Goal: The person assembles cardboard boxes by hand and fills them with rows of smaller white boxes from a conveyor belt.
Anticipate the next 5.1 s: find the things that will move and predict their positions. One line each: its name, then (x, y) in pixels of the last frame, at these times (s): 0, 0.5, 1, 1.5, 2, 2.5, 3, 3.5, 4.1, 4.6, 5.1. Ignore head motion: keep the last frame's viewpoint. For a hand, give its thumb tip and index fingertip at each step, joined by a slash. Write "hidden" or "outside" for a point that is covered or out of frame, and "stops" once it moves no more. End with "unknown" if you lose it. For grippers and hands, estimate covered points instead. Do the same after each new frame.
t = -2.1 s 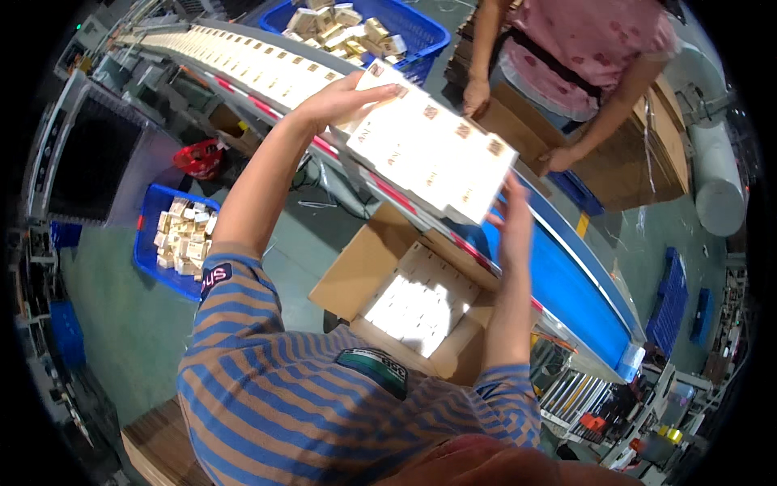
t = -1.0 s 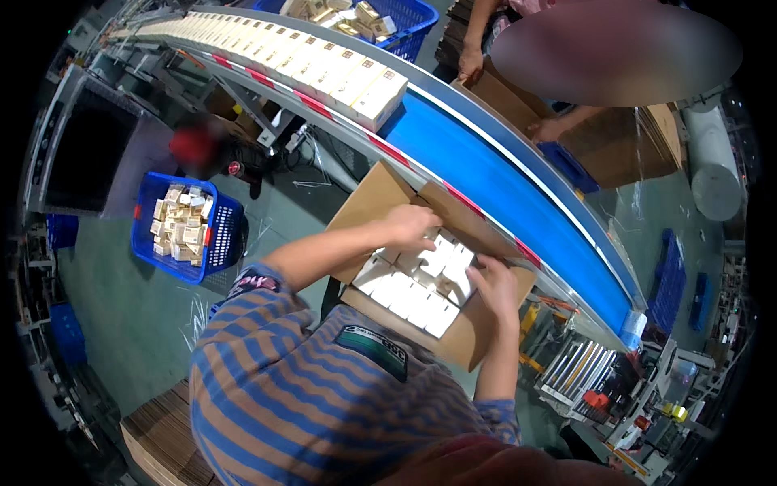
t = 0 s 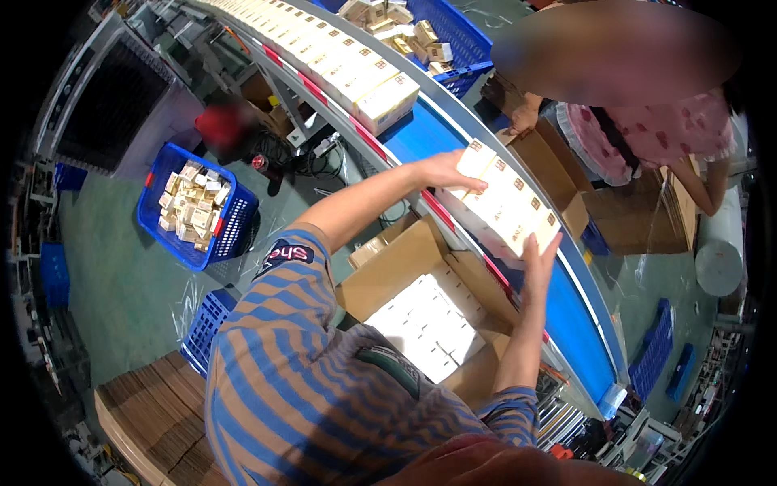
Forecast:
brown cardboard box: (427, 318) (427, 318) (427, 318) (406, 322) (415, 328) (425, 332) (428, 333) (465, 375) (530, 464) (578, 438) (598, 441)
row of small white boxes: (500, 202) (466, 325) (469, 310) (438, 324) hidden hidden hidden hidden hidden hidden hidden
left hand: (486, 189)/(490, 160) (423, 339)/(459, 296) (426, 331)/(452, 300) (350, 357)/(357, 356) (401, 331)/(423, 297) (420, 294)/(421, 284) (407, 284)/(408, 270) (465, 303)/(455, 300) (537, 415)/(527, 416) (569, 411)/(565, 402) (581, 423)/(582, 414)
right hand: (531, 237)/(561, 231) (445, 359)/(487, 335) (450, 336)/(479, 318) (445, 339)/(470, 321) (455, 353)/(492, 347) (444, 351)/(462, 353) (468, 342)/(478, 347) (492, 402)/(474, 393) (539, 475)/(526, 472) (582, 426)/(584, 430) (591, 426)/(598, 427)

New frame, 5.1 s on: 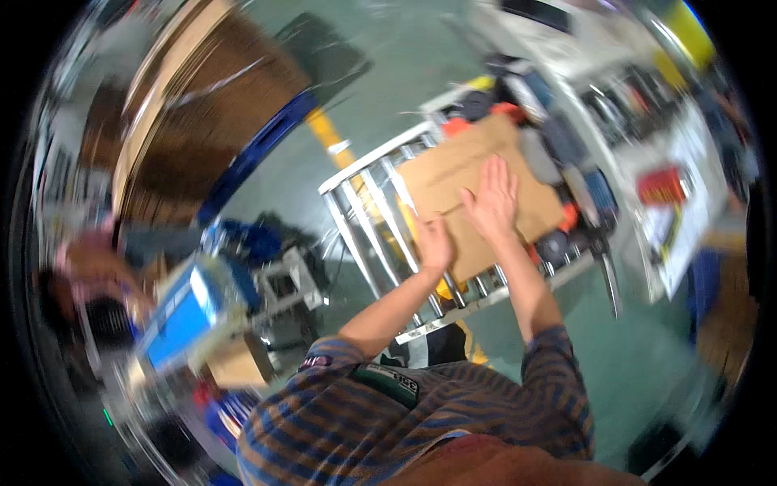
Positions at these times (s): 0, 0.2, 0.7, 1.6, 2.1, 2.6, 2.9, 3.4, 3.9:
brown cardboard box: (477, 197) (461, 213) (405, 301) hidden hidden hidden hidden hidden hidden
brown cardboard box: hidden (327, 477) (327, 477) outside (224, 453) (185, 391) (181, 386) (178, 384) (184, 388)
left hand: (439, 218)/(426, 209) (452, 244)/(441, 228) (322, 401)/(318, 400) (327, 483)/(323, 483) (187, 463)/(192, 471) (164, 404)/(161, 407) (158, 389)/(163, 387) (168, 380)/(160, 371) (161, 382)/(155, 376)
right hand: (466, 186)/(492, 157) (476, 179)/(495, 154) (370, 391)/(367, 369) (305, 405)/(305, 389) (200, 436)/(187, 426) (166, 369)/(168, 356) (159, 367)/(161, 354) (175, 405)/(164, 386) (181, 393)/(173, 385)

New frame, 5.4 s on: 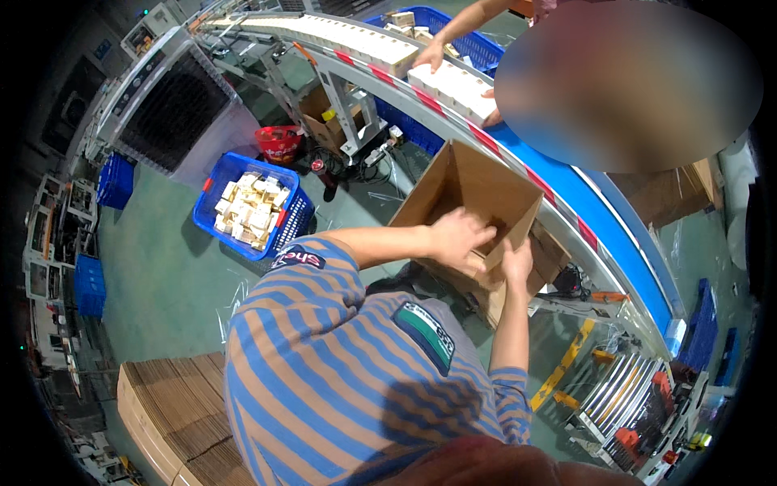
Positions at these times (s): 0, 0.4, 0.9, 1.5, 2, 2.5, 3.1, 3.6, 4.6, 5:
brown cardboard box: (467, 225) (463, 230) (467, 221) (461, 214) (462, 213) (458, 215) (452, 213) stops
row of small white boxes: hidden hidden hidden (365, 41) (365, 41) (365, 41) (409, 73) (495, 107) (438, 255) (438, 255)
row of small white boxes: hidden hidden hidden hidden hidden hidden (352, 53) (352, 53) (390, 65) (416, 92)
left hand: (472, 262)/(482, 227) (424, 205)/(412, 167) (437, 201)/(429, 177) (434, 200)/(426, 174) (434, 199)/(426, 172) (433, 199)/(423, 176) (393, 56)/(374, 52) (473, 106)/(471, 95) (416, 56)/(406, 41) (398, 52)/(386, 54)
right hand: (509, 241)/(528, 235) (514, 286)/(525, 293) (501, 260)/(518, 250) (521, 146)/(540, 145) (521, 146)/(534, 146) (518, 149)/(529, 150) (519, 153)/(529, 155) (516, 132)/(536, 137) (512, 149)/(518, 144) (503, 150)/(515, 144)

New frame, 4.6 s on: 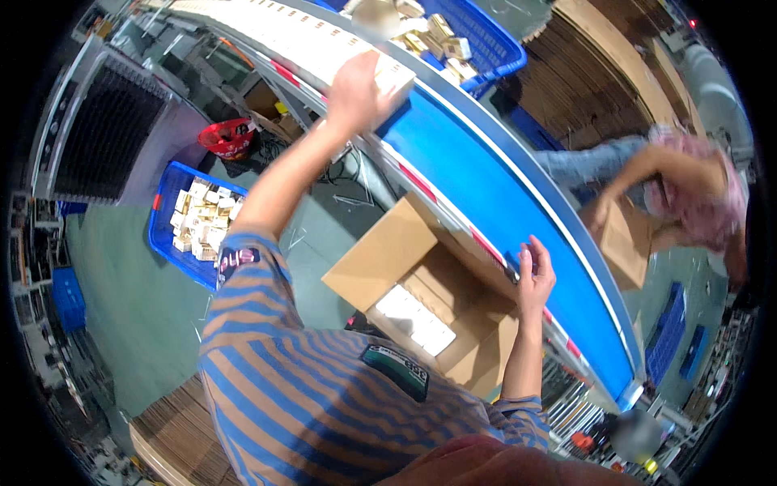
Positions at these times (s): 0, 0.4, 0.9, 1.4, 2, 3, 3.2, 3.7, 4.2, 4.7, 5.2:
row of small white boxes: (358, 73) (395, 105) (544, 228) (438, 306) (436, 297) stops
row of small white boxes: (285, 27) (285, 27) (285, 27) (285, 27) (332, 66) (494, 322) (467, 295) (463, 288) (448, 274) (457, 270) (457, 270)
row of small white boxes: hidden hidden hidden hidden hidden (350, 68) (350, 68) (350, 68) (350, 68) (350, 68) (392, 107)
left hand: (402, 83)/(386, 55) (372, 60)/(352, 57) (512, 226)/(499, 163) (416, 287)/(416, 280) (304, 40)/(274, 33) (439, 310)/(438, 256) (421, 294)/(431, 250) (464, 298)/(476, 286) (445, 307)/(465, 277) (446, 227)/(451, 209) (389, 65)/(363, 63)
right hand: (522, 252)/(531, 238) (508, 239)/(524, 225) (561, 280)/(598, 263) (450, 300)/(456, 297) (511, 231)/(516, 222) (504, 345)/(538, 332) (464, 319)/(494, 300) (449, 315)/(474, 296) (458, 296)/(477, 284) (487, 283)/(498, 262) (509, 235)/(517, 227)

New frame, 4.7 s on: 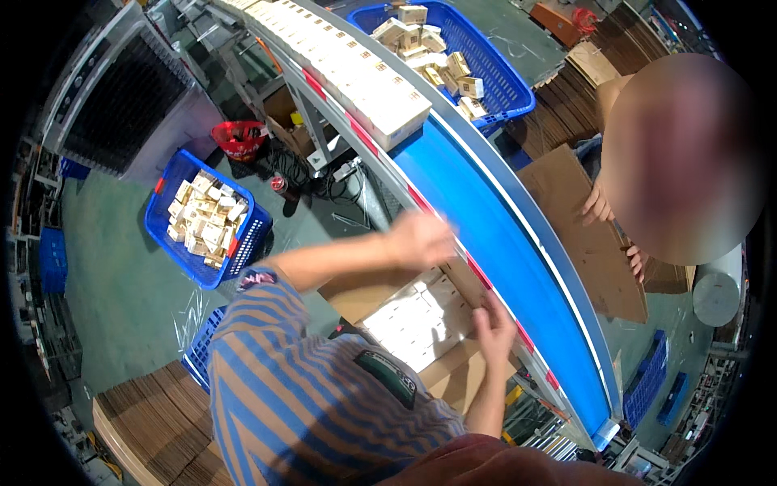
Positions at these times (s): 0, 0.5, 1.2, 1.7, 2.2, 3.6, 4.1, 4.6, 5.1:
row of small white boxes: (382, 100) (412, 134) (420, 355) (397, 349) stops
row of small white boxes: (313, 43) (313, 43) (313, 43) (313, 43) (378, 112) (421, 330) stops
row of small white boxes: hidden hidden hidden (309, 31) (309, 31) (309, 31) (386, 111) (521, 296) (454, 329)
left hand: (443, 254)/(450, 238) (412, 95)/(388, 90) (406, 339)/(404, 302) (431, 146)/(427, 109) (373, 66)/(350, 61) (402, 83)/(395, 64) (370, 69)/(353, 76) (456, 262)/(457, 220) (440, 320)/(457, 287)
right hand: (475, 311)/(488, 293) (501, 269)/(509, 262) (438, 371)/(461, 352) (492, 270)/(503, 259) (478, 261)/(494, 252) (500, 265)/(504, 258) (481, 259)/(495, 253) (525, 328)/(560, 318) (457, 329)/(469, 313)

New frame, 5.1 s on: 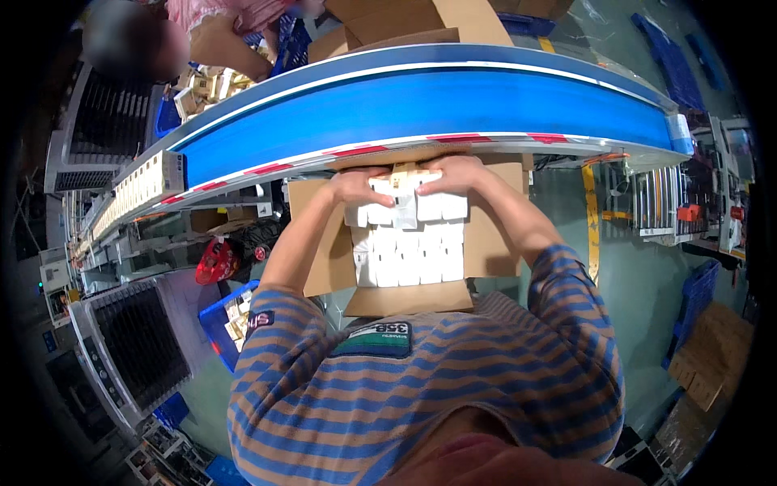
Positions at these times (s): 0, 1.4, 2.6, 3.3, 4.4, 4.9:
brown cardboard box: (407, 237) (426, 216) (430, 222) (496, 222) (660, 194) (670, 169)
left hand: (396, 207)/(390, 168) (415, 240)/(398, 204) (397, 196)/(383, 177) (456, 184)/(446, 202) (647, 175)/(638, 180) (675, 166)/(662, 155)
right hand: (419, 196)/(423, 172) (506, 215)/(501, 208) (470, 211)/(502, 208) (564, 242)/(551, 248) (687, 190)/(686, 195) (687, 159)/(691, 158)

